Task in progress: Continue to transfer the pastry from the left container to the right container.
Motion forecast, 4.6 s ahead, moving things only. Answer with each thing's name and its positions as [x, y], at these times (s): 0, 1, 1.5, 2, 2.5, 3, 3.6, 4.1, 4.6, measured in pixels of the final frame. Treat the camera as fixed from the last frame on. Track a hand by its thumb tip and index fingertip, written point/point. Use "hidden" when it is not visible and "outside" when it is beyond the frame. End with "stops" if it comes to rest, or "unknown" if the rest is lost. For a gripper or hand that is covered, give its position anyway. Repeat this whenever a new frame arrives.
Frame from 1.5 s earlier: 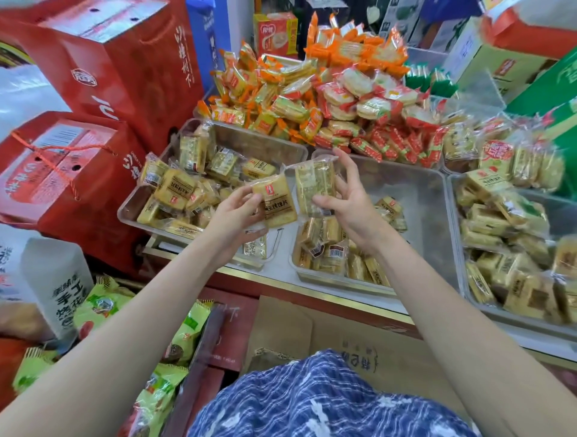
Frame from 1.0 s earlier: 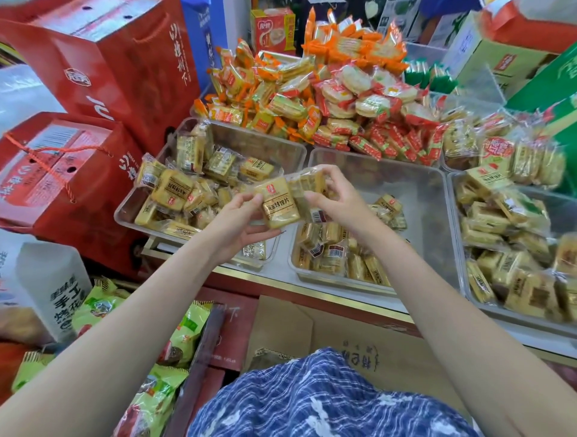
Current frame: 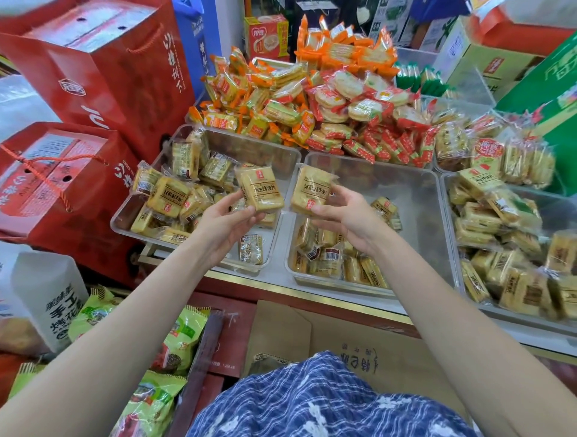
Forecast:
wrapped yellow pastry: [261, 187] [304, 188] hidden hidden hidden hidden hidden hidden hidden
wrapped yellow pastry: [313, 189] [373, 188] hidden hidden hidden hidden hidden hidden hidden
wrapped yellow pastry: hidden hidden hidden [222, 217] [220, 220] [270, 192] [261, 202] stops
wrapped yellow pastry: hidden hidden hidden [236, 197] [243, 202] [305, 199] [313, 192] [317, 191] [319, 196]
left hand: [254, 212]/[245, 193] [293, 210]/[285, 188] [261, 211]/[268, 197] [196, 231]/[183, 212] [202, 226]/[183, 210] [255, 199]/[251, 183] [250, 202]/[244, 188] [249, 192]/[247, 191] [259, 200]/[253, 192]
right hand: [312, 211]/[321, 187] [368, 208]/[381, 199] [343, 190]/[334, 179] [201, 232]/[214, 213] [225, 217]/[233, 204] [297, 184]/[294, 187] [321, 197]/[323, 186] [317, 199]/[321, 191] [316, 203]/[329, 185]

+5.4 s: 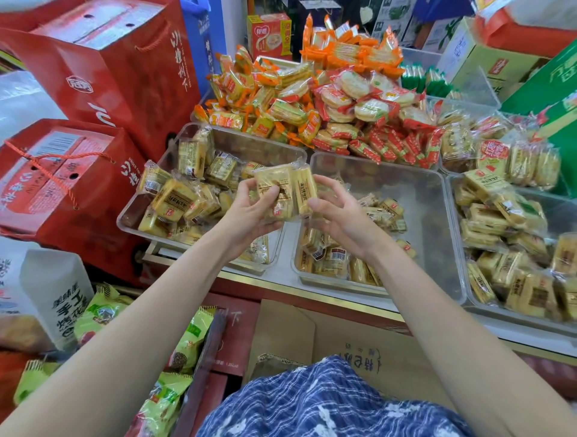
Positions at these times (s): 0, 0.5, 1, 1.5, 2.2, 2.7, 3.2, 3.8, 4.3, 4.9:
wrapped yellow pastry: [275, 191] [272, 196] [289, 202] [329, 212] [355, 226] [355, 226] [355, 226] hidden hidden hidden
wrapped yellow pastry: [305, 189] [327, 170] [345, 185] [393, 200] hidden hidden hidden hidden hidden hidden
wrapped yellow pastry: hidden hidden hidden hidden hidden [242, 235] [232, 227] [276, 210] [299, 203] [306, 212]
left hand: [277, 187]/[270, 181] [267, 198]/[277, 191] [290, 209]/[291, 183] [326, 227]/[321, 208] [283, 230]/[284, 213] [208, 233]/[201, 240] [206, 231]/[202, 227] [262, 205]/[262, 192] [277, 207]/[276, 198] [287, 218]/[284, 190]
right hand: [306, 202]/[307, 181] [339, 183]/[324, 176] [342, 209]/[354, 180] [387, 212]/[413, 196] [378, 206]/[365, 195] [240, 238]/[238, 224] [240, 229]/[233, 224] [280, 230]/[274, 200] [309, 221]/[312, 192] [322, 212]/[323, 198]

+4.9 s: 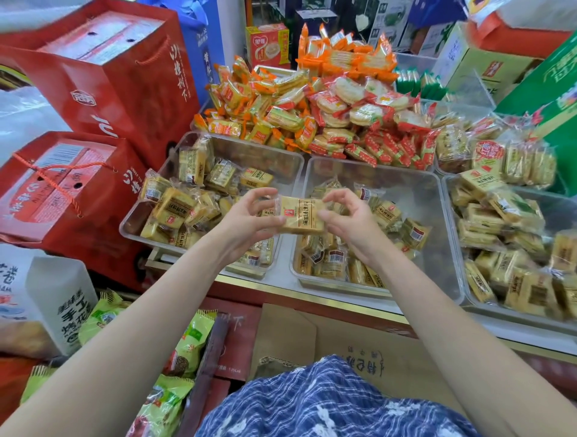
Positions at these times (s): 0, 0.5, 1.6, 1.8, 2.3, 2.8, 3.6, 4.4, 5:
wrapped yellow pastry: [302, 214] [372, 193] hidden hidden hidden hidden hidden hidden hidden
wrapped yellow pastry: hidden hidden [238, 232] [262, 212] [282, 202] [288, 207] [333, 172] stops
wrapped yellow pastry: [256, 178] [256, 178] [256, 178] [256, 178] [256, 178] [256, 178] [256, 178] [248, 172] [259, 194]
wrapped yellow pastry: [245, 206] [245, 206] [245, 206] [245, 206] [245, 206] [245, 206] [245, 206] [249, 189] [264, 213]
wrapped yellow pastry: hidden hidden hidden hidden hidden hidden hidden [248, 214] [257, 251]
left hand: [284, 221]/[280, 194] [257, 219]/[263, 209] [208, 231]/[203, 218] [217, 202]/[227, 220] [257, 213]/[254, 210] [261, 215]/[258, 213] [207, 225]/[206, 209] [210, 226]/[207, 211] [258, 240]/[250, 212]
right hand: [318, 214]/[319, 201] [374, 201]/[385, 202] [257, 227]/[249, 223] [278, 207]/[268, 197] [304, 201]/[311, 180] [318, 206]/[321, 207] [288, 178]/[281, 170] [254, 201]/[244, 157] [272, 229]/[256, 178]

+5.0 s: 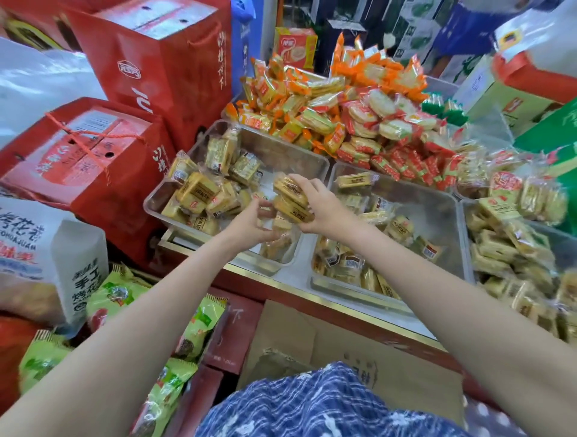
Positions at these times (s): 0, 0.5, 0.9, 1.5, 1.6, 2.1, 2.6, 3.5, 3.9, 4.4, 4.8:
wrapped yellow pastry: [290, 189] [296, 181] [331, 175] [336, 183] [339, 185] [331, 185] [331, 191] [335, 194] [360, 191] [389, 207] [391, 209]
wrapped yellow pastry: [291, 209] [291, 202] [278, 183] [286, 189] [282, 189] [294, 192] [290, 194] [300, 193] [321, 191] [352, 203] [347, 203]
left hand: [282, 234]/[276, 206] [285, 187]/[277, 178] [273, 184]/[274, 166] [290, 208]/[285, 186] [285, 204]/[273, 185] [290, 191]/[291, 187] [295, 202]/[290, 168] [293, 183]/[282, 186] [316, 188]/[310, 185] [356, 210]/[364, 192] [262, 210]/[273, 201]
right hand: [296, 226]/[288, 174] [306, 190]/[299, 180] [319, 190]/[333, 176] [342, 202]/[350, 180] [347, 200]/[355, 179] [345, 183]/[344, 188] [335, 206]/[343, 180] [354, 196]/[363, 186] [378, 201]/[379, 190] [408, 215]/[393, 195] [324, 211]/[311, 204]

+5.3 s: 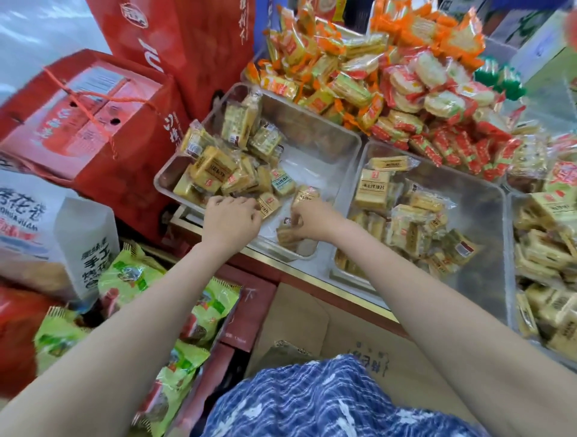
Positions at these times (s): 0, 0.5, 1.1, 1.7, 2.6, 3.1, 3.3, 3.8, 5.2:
wrapped yellow pastry: [289, 234] [321, 191] [342, 172] [372, 186] [446, 192] stops
wrapped pastry with pale green label: [281, 181] [281, 181] [281, 181] [281, 181] [281, 181] [281, 178] [285, 175] [321, 172] [329, 179]
wrapped yellow pastry: [307, 196] [307, 196] [307, 196] [307, 196] [307, 196] [301, 195] [310, 184] [348, 186] [387, 185]
left hand: [252, 207]/[252, 209] [297, 191]/[294, 183] [324, 181]/[319, 165] [306, 188]/[315, 187] [249, 196]/[246, 184] [252, 204]/[248, 191] [253, 195]/[249, 183] [297, 151]/[303, 172] [329, 199]/[340, 159]
right hand: [285, 232]/[296, 228] [344, 185]/[339, 188] [380, 181]/[383, 162] [413, 183]/[405, 192] [288, 204]/[283, 171] [278, 189]/[294, 189] [282, 185]/[300, 182] [325, 191]/[346, 164] [372, 207]/[389, 161]

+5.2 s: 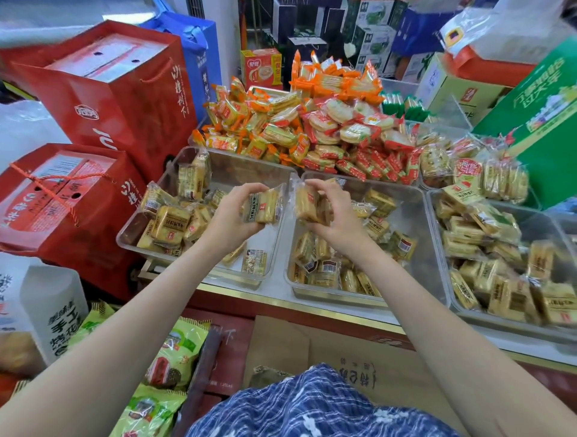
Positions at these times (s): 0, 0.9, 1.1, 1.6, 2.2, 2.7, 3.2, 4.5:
wrapped pastry with pale green label: [262, 206] [280, 222] [286, 244] [277, 241] [326, 237] [311, 252] hidden hidden
wrapped yellow pastry: [308, 202] [313, 220] [317, 240] [315, 244] [388, 257] hidden hidden hidden
wrapped yellow pastry: [255, 261] [255, 261] hidden hidden hidden hidden [254, 264] [254, 222]
left hand: [265, 222]/[267, 189] [277, 218]/[285, 219] [280, 242]/[281, 231] [268, 244]/[266, 221] [317, 239]/[323, 220] [269, 246]/[284, 238] [205, 251]/[201, 260] [232, 215]/[235, 210]
right hand: [301, 221]/[304, 183] [312, 229]/[310, 212] [316, 244]/[323, 226] [321, 250]/[333, 230] [395, 247]/[390, 236] [360, 227]/[348, 221] [247, 256]/[244, 240] [275, 229]/[277, 222]

